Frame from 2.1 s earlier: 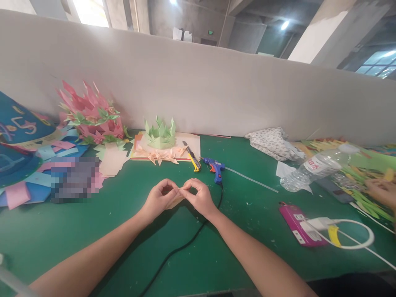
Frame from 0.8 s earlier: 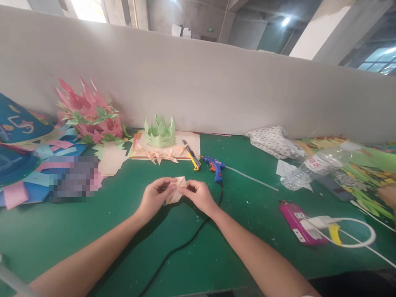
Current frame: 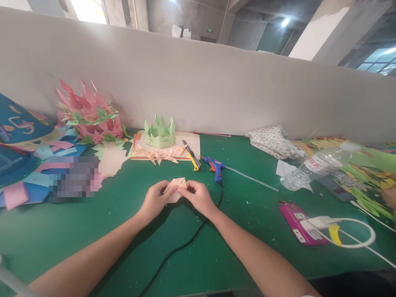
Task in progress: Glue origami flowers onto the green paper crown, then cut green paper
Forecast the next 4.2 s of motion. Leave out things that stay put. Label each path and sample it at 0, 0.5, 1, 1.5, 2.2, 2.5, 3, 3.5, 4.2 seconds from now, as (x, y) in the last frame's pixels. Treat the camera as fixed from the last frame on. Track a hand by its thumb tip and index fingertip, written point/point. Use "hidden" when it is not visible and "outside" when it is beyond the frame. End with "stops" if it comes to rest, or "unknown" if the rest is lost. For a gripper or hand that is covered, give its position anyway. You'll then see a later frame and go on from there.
peach folded origami paper: (177, 190) (177, 191) (177, 191) (179, 188) (179, 195) (179, 196) (181, 196) (182, 196) (176, 196)
left hand: (177, 186)/(171, 195) (176, 187)/(174, 194) (178, 190)/(175, 184) (172, 189)/(175, 188) (164, 199)/(173, 204) (173, 199)/(175, 204) (176, 200)/(184, 203) (174, 199)/(184, 203) (169, 195)/(174, 202)
right hand: (179, 188)/(186, 195) (179, 190)/(188, 196) (182, 187)/(186, 192) (186, 186)/(184, 186) (191, 194)/(185, 200) (184, 199)/(185, 199) (194, 193)/(186, 196) (195, 193)/(188, 193) (184, 198)/(180, 201)

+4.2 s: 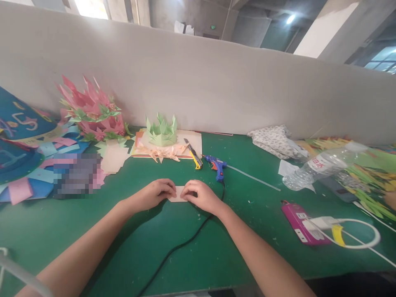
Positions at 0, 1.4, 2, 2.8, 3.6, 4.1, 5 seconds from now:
left hand: (171, 193)/(175, 200) (179, 184)/(181, 186) (183, 191)/(181, 186) (181, 189)/(181, 183) (176, 194)/(177, 190) (176, 200)/(173, 204) (176, 191)/(173, 198)
right hand: (185, 197)/(182, 199) (183, 189)/(184, 189) (187, 191)/(187, 193) (186, 191)/(182, 189) (185, 206)/(183, 206) (184, 200)/(183, 201) (188, 192)/(190, 196)

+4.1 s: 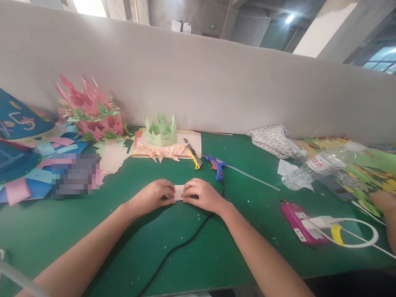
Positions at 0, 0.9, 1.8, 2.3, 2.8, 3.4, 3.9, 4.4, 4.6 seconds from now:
left hand: (176, 200)/(173, 203) (175, 191)/(173, 197) (173, 190)/(176, 195) (165, 195)/(178, 200) (165, 196)/(175, 201) (174, 191)/(174, 190) (175, 192)/(174, 191) (174, 190)/(173, 195) (174, 190)/(174, 195)
right hand: (184, 200)/(183, 200) (187, 192)/(190, 195) (189, 193)/(188, 195) (188, 193)/(181, 197) (195, 193)/(189, 199) (183, 187)/(179, 186) (184, 187)/(180, 188) (182, 188)/(182, 194) (182, 190)/(184, 197)

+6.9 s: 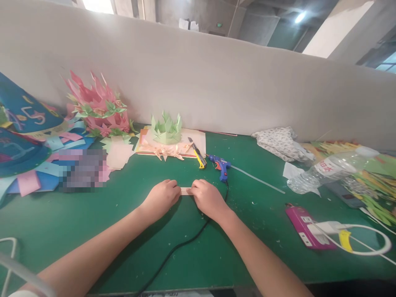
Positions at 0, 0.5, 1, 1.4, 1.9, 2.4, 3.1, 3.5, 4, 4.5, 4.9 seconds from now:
peach folded origami paper: (186, 191) (187, 192) (187, 191) (186, 189) (189, 182) (187, 182) (190, 184) stops
left hand: (179, 192)/(174, 198) (182, 193)/(178, 197) (183, 193)/(182, 196) (184, 187)/(185, 190) (185, 182)/(187, 191) (183, 179)/(185, 189) (186, 183)/(187, 189) (186, 183)/(183, 190) (185, 185)/(182, 191) (186, 186)/(184, 193) (187, 186)/(185, 191)
right hand: (192, 191)/(190, 196) (203, 186)/(192, 187) (191, 193)/(186, 189) (190, 184)/(186, 188) (189, 185)/(186, 176) (189, 186)/(187, 174) (188, 186)/(186, 184) (186, 186)/(185, 184) (185, 189)/(185, 186) (187, 188)/(188, 187) (187, 187)/(187, 183)

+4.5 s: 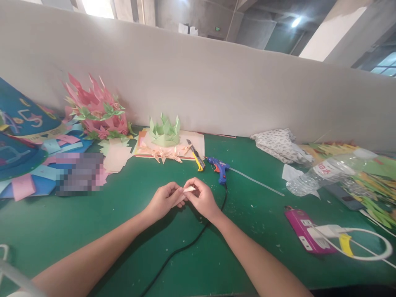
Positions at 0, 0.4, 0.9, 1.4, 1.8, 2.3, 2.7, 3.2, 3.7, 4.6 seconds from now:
left hand: (184, 189)/(182, 196) (185, 189)/(184, 194) (183, 185)/(183, 187) stops

